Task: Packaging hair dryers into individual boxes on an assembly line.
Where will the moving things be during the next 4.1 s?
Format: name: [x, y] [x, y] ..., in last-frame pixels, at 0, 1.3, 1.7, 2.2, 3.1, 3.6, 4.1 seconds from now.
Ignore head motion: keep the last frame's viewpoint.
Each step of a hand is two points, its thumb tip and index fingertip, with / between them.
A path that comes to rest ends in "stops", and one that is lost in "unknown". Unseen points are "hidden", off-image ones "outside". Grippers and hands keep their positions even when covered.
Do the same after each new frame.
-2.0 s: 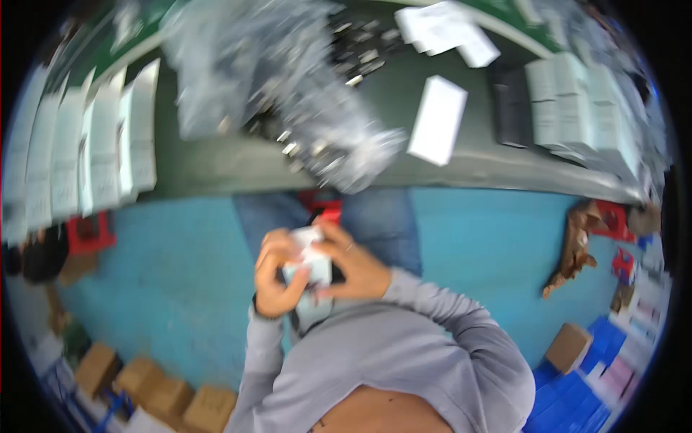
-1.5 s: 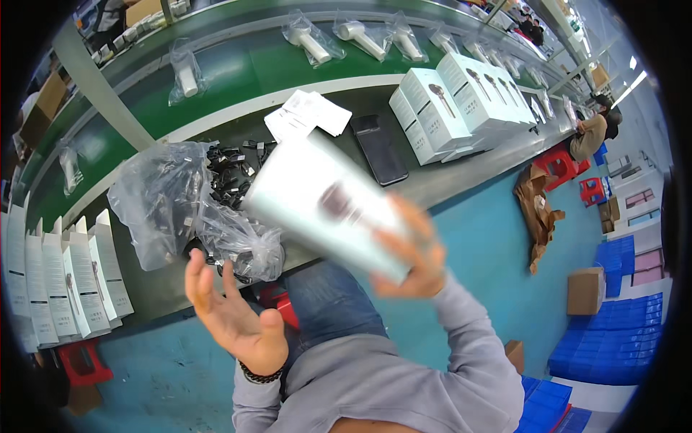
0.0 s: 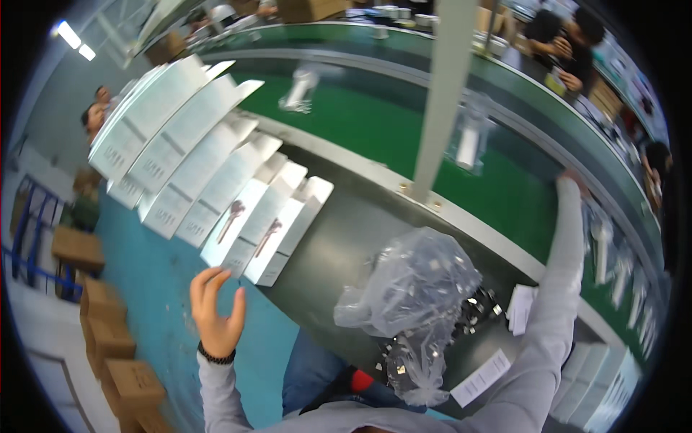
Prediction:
pale blue hair dryer box: [285, 234] [302, 326] [353, 388] [331, 406] [327, 402] [319, 399] [368, 420]
white hair dryer in clear bag: hidden [522, 414] outside outside [451, 432] outside outside
left hand: [224, 297]/[213, 280] [277, 388]/[253, 328] [327, 431]/[319, 388] [315, 432]/[317, 393] outside/[335, 391] [326, 432]/[331, 397] outside/[355, 401]
right hand: [547, 164]/[552, 165] [566, 375]/[569, 377] [391, 416]/[405, 422] [479, 424]/[470, 432] [523, 419]/[507, 426] [537, 421]/[525, 424] outside

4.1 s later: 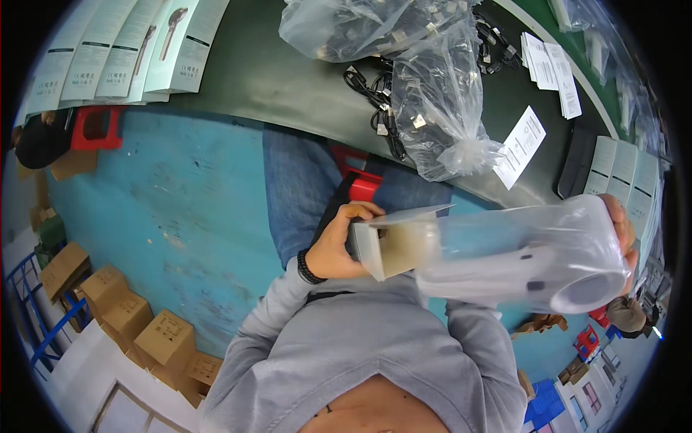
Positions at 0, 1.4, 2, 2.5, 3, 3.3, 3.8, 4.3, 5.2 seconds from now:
pale blue hair dryer box: [389, 245] [380, 246] [388, 246] [372, 237] [375, 230] [377, 231] [350, 244] [288, 229] [336, 218]
white hair dryer in clear bag: [535, 263] [406, 251] [476, 233] [403, 206] [402, 233] [406, 220] [483, 228] [543, 262] [561, 246]
left hand: [380, 267]/[366, 216] [371, 285]/[377, 219] [360, 283]/[378, 223] [359, 275]/[364, 214] [361, 264]/[358, 210] [365, 269]/[365, 213] [324, 284]/[332, 227] [268, 255]/[265, 206] [374, 248]/[366, 210]
right hand: [629, 258]/[612, 263] [547, 341]/[510, 296] [573, 210]/[549, 229] [436, 209]/[446, 205] [416, 225]/[407, 213] [397, 228]/[416, 219] [526, 211]/[553, 225] [585, 251]/[596, 242] [587, 231]/[610, 228]

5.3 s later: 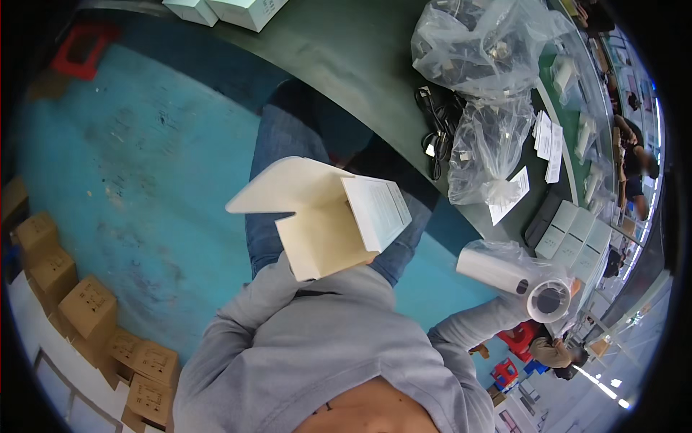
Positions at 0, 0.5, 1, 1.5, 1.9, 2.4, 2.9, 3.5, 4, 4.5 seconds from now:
pale blue hair dryer box: [341, 222] [404, 240] [390, 241] [379, 255] [380, 252] [394, 252] [394, 256] [380, 255] [370, 244] [359, 246]
white hair dryer in clear bag: [519, 279] [551, 313] [440, 244] [410, 246] [399, 233] [418, 254] [408, 248] [395, 247] hidden hidden
left hand: [369, 251]/[371, 212] [380, 270]/[381, 209] [368, 271]/[382, 215] [363, 284]/[382, 217] [370, 276]/[385, 201] [374, 275]/[404, 221] [369, 277]/[398, 230] [368, 278]/[387, 242] [362, 252]/[358, 228] [371, 245]/[367, 220]
right hand: [545, 271]/[567, 275] [590, 288]/[599, 290] [473, 238]/[490, 245] [416, 238]/[411, 229] [398, 227]/[402, 216] [419, 243]/[416, 235] [428, 253]/[426, 241] [405, 253]/[400, 236] [388, 250]/[396, 226] [385, 232]/[396, 218]

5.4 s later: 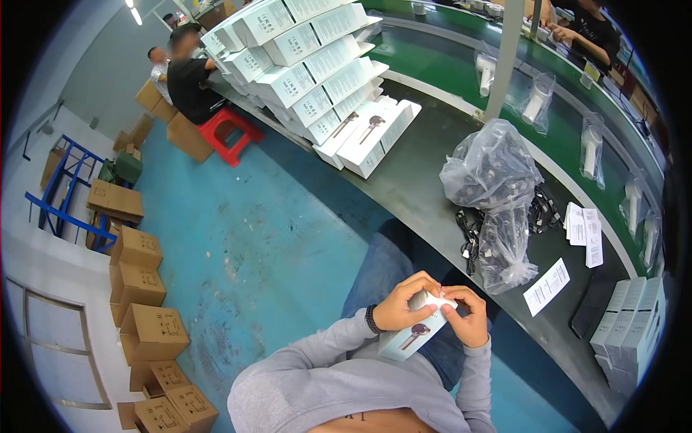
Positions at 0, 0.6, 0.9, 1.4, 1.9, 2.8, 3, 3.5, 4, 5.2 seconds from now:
left hand: [432, 307]/[436, 297] [434, 302]/[436, 290] [434, 302]/[436, 294] [435, 304]/[436, 295] [433, 302]/[434, 295] [433, 300]/[436, 291] [431, 301]/[436, 291] [429, 302]/[433, 294] [426, 299]/[431, 292] [419, 300]/[419, 299]

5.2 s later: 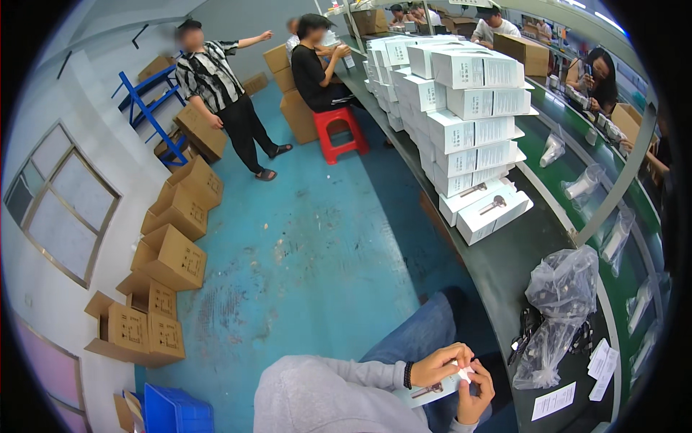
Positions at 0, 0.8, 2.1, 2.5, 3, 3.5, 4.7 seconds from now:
pale blue hair dryer box: [435, 385] [435, 380] [431, 376] [450, 364] hidden hidden hidden
left hand: [457, 368]/[458, 367] [446, 368]/[445, 365] [445, 359]/[446, 358] [449, 354]/[448, 347] [465, 363]/[475, 336] outside outside
right hand: [462, 381]/[467, 375] [427, 378]/[457, 368] [428, 377]/[460, 361] [409, 394]/[462, 372] unknown

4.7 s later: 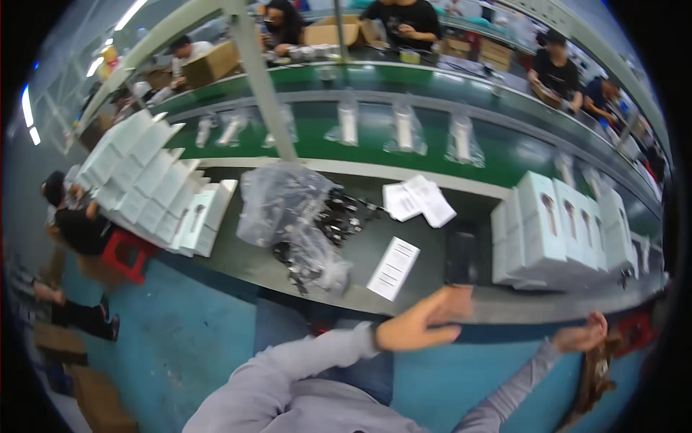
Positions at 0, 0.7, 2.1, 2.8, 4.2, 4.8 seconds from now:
pale blue hair dryer box: [205, 220] [205, 220] [205, 220] [207, 215] [268, 355] [263, 356]
white hair dryer in clear bag: [348, 121] [349, 129] [267, 329] [289, 333] [299, 329] [273, 333]
left hand: [449, 335]/[461, 292] [298, 353]/[302, 350] [283, 339]/[266, 294] [210, 240]/[193, 221] [264, 381]/[250, 343] [263, 384]/[260, 341]
right hand: [599, 323]/[601, 309] [327, 106]/[354, 90] [257, 334]/[261, 307] [311, 310]/[331, 317] [329, 303]/[360, 317] [261, 320]/[273, 318]

